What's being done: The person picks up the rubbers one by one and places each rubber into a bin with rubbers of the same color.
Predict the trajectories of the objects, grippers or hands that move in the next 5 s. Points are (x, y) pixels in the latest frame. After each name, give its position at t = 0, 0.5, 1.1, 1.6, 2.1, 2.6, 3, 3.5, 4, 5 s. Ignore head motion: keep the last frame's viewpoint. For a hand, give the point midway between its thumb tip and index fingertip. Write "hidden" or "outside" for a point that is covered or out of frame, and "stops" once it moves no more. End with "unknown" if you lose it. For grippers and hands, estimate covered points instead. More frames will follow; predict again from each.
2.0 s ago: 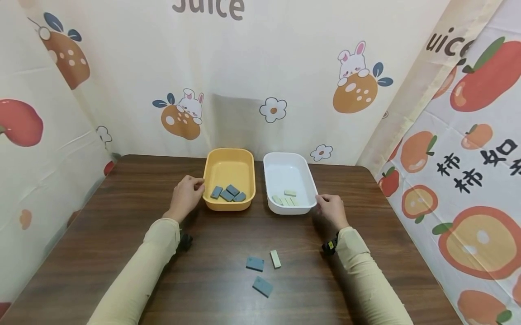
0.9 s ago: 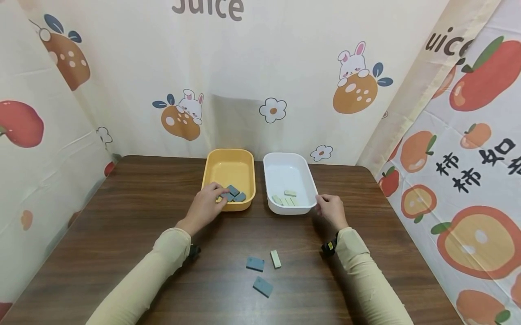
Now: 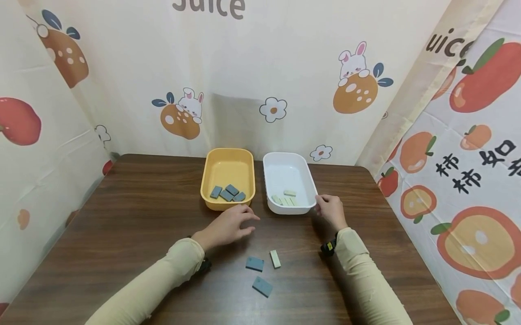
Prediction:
blue-gray rectangular rubber: (255, 264) (255, 264) (255, 264) (256, 265) (257, 265) (256, 259) (255, 256) (254, 250) (252, 237) (245, 214)
left hand: (256, 227) (264, 248) (264, 268) (261, 272) (261, 270) (261, 264) (260, 261) (260, 253) (257, 240) (250, 216)

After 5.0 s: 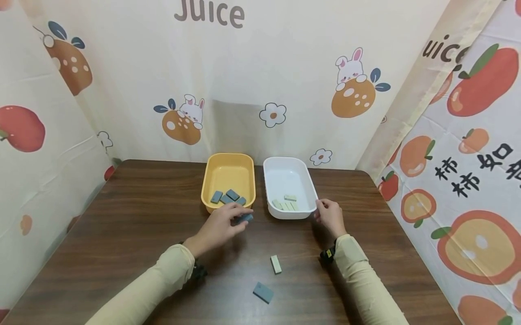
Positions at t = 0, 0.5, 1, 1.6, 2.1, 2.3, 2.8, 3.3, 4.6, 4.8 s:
blue-gray rectangular rubber: (245, 218) (238, 203) (229, 194) (225, 190) (225, 186) (225, 185) (227, 185) (227, 185) (222, 187) (222, 187)
left hand: (250, 220) (240, 204) (232, 194) (229, 191) (227, 188) (226, 187) (227, 186) (228, 185) (225, 185) (222, 185)

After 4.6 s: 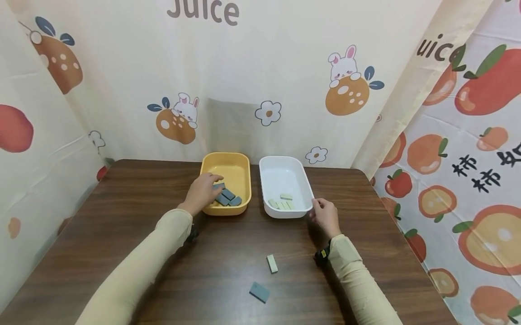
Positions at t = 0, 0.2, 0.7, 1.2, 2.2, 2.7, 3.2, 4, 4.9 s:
left hand: (221, 184) (218, 184) (212, 188) (203, 190) (198, 191) stops
right hand: (313, 202) (313, 202) (313, 202) (313, 201) (313, 201) (320, 199) (304, 202) (277, 234) (265, 259)

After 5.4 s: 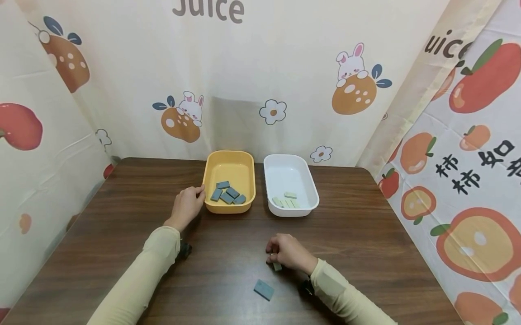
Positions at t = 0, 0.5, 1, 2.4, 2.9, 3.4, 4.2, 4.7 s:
pale green rectangular rubber: (277, 264) (277, 262) (278, 251) (294, 219) (296, 205) (295, 198) (289, 194) (283, 193)
right hand: (268, 260) (271, 262) (272, 250) (289, 215) (292, 203) (293, 196) (287, 192) (282, 191)

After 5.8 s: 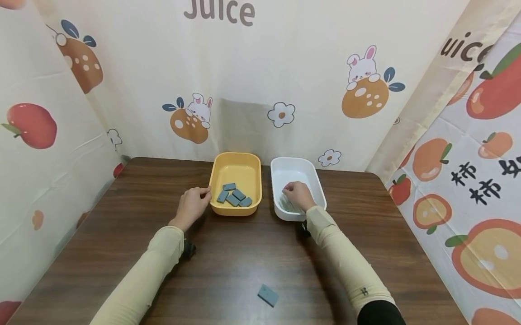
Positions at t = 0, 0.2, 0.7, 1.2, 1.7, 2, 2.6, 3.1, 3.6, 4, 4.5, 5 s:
left hand: (209, 190) (209, 190) (209, 190) (208, 190) (208, 190) (208, 190) (209, 190) (209, 190) (208, 192) (219, 197) (235, 209) (250, 222)
right hand: (284, 192) (283, 193) (289, 195) (300, 194) (313, 193) (323, 195) (328, 201) (326, 204) stops

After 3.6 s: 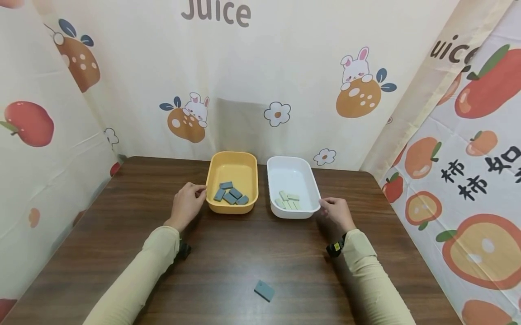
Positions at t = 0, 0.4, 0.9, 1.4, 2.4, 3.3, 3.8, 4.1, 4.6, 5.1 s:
left hand: (205, 190) (216, 195) (232, 206) (247, 219) (266, 257) (271, 289) (268, 297) (266, 297) (266, 295) (266, 290)

